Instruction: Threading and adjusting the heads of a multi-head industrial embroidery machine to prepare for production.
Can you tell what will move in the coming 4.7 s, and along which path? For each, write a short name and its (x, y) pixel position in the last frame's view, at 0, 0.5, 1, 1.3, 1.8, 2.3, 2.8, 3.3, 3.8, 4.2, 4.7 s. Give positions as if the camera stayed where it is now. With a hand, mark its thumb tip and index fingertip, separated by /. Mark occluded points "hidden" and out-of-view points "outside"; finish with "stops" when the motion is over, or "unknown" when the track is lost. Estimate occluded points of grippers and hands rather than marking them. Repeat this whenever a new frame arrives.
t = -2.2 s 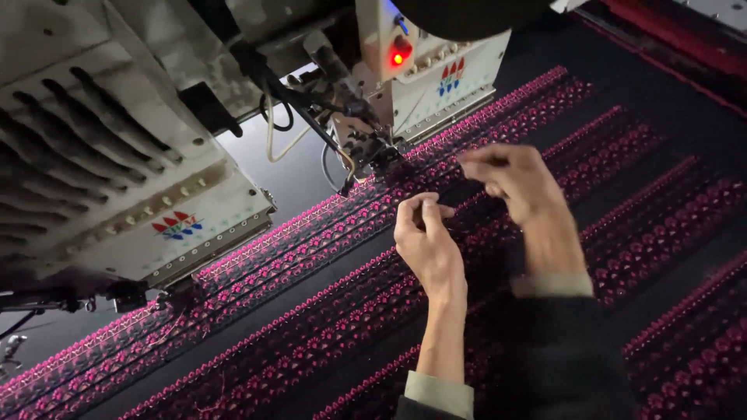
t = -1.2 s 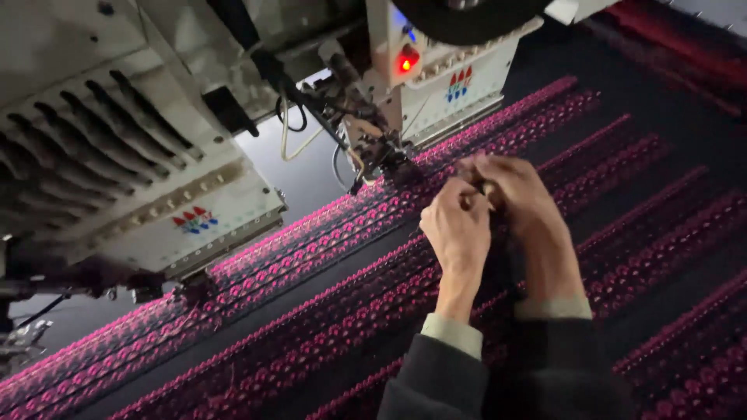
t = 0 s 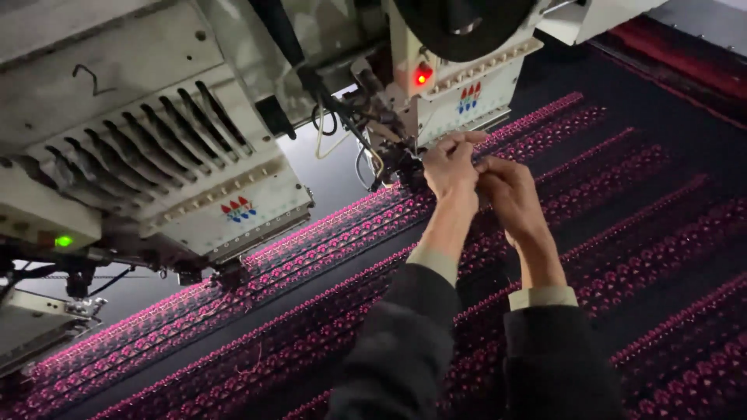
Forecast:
thin embroidery thread: hidden hidden hidden (352, 218) (361, 199) (387, 228) (376, 211) (389, 188) hidden hidden hidden
thin embroidery thread: hidden hidden hidden hidden hidden hidden hidden hidden hidden (249, 261) (276, 286)
left hand: (466, 148)/(477, 134) (382, 260)/(394, 253) (362, 235)/(358, 221) (369, 208)/(369, 197) (370, 186)/(369, 182) (417, 263)/(424, 263) (355, 185)/(365, 172) (369, 194)/(372, 176) (258, 274)/(246, 265) (261, 259)/(269, 263) (301, 329)/(316, 329)
right hand: (481, 180)/(467, 178) (451, 187)/(455, 186) (398, 220)/(404, 220) (414, 215)/(416, 209) (410, 214)/(406, 208) (384, 221)/(374, 209) (381, 223)/(377, 225) (400, 199)/(397, 180) (423, 217)/(427, 211) (300, 254)/(300, 249) (283, 275)/(280, 268)

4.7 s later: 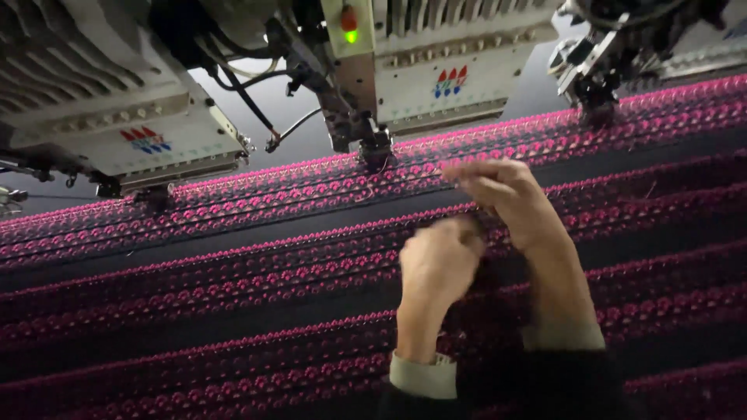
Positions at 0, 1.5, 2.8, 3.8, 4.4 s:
thin embroidery thread: hidden (409, 223) (415, 178) (365, 232) (368, 218)
left hand: (475, 240)/(481, 245) (341, 182)/(344, 178) (387, 151)/(389, 148) (324, 164)/(334, 163) (355, 174)/(358, 171)
right hand: (463, 177)/(453, 169) (445, 248)/(459, 250) (424, 186)/(430, 187) (379, 235)/(359, 233) (388, 248)/(377, 257)

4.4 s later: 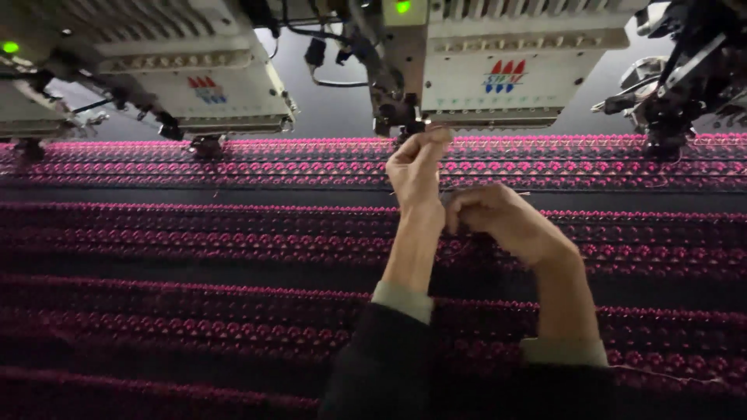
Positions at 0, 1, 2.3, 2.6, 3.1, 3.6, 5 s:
thin embroidery thread: hidden (444, 160) (427, 175) (441, 164) hidden hidden hidden
left hand: (447, 141)/(451, 137) (430, 142)/(431, 137) (420, 124)/(427, 133) (427, 126)/(440, 125) (323, 195)/(329, 178) (330, 139)/(337, 136) (325, 167)/(329, 178)
right hand: (460, 221)/(447, 228) (467, 192)/(466, 190) (425, 194)/(415, 192) (430, 194)/(411, 188) (406, 216)/(387, 218) (331, 197)/(329, 195) (327, 226)/(308, 219)

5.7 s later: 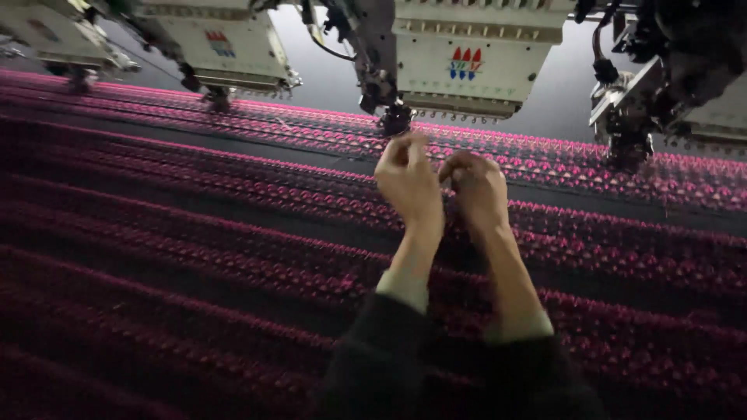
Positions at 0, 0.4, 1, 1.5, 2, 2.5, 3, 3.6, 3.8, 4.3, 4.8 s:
left hand: (424, 143)/(429, 138) (392, 325)/(399, 309) outside unknown
right hand: (456, 174)/(434, 173) (401, 300)/(401, 298) outside unknown

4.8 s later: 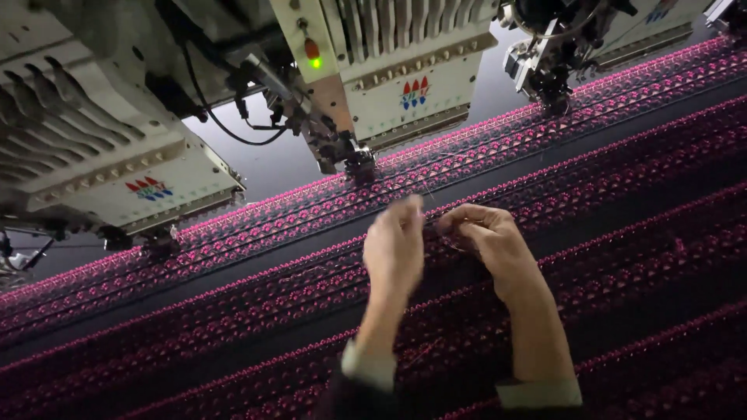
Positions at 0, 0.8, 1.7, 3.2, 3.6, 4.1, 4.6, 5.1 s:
left hand: (421, 203)/(425, 214) (407, 131)/(403, 131) (330, 184)/(338, 179) (339, 274)/(349, 275) (339, 275)/(348, 274) (337, 269)/(345, 270) (278, 268)/(275, 253) (280, 216)/(285, 208)
right hand: (459, 227)/(435, 222) (448, 216)/(430, 219) (390, 223)/(378, 216) (375, 175)/(371, 181) (368, 162)/(358, 162) (372, 157)/(360, 161) (357, 193)/(360, 199) (313, 233)/(320, 235)

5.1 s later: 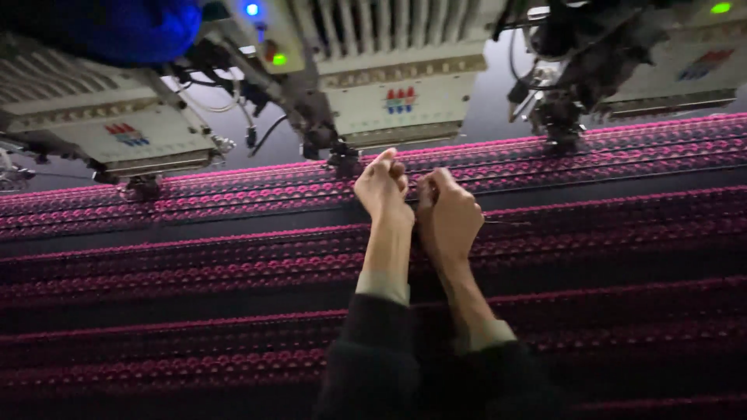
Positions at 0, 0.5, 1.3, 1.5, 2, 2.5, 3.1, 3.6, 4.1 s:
thin embroidery thread: hidden hidden hidden hidden hidden (295, 166) (259, 218) (281, 222) (293, 207)
left hand: (387, 160)/(394, 153) (385, 159)/(399, 163) (393, 131)/(403, 149) (397, 135)/(401, 133) (281, 190)/(289, 179) (307, 161)/(310, 159) (326, 255)/(326, 241) (269, 173)/(283, 174) (278, 172)/(284, 168)
right hand: (423, 184)/(427, 188) (425, 177)/(427, 172) (403, 196)/(377, 187) (407, 194)/(388, 185) (354, 237)/(341, 248) (341, 200)/(332, 206) (296, 219)/(283, 203) (281, 246)/(267, 244) (308, 233)/(289, 244)

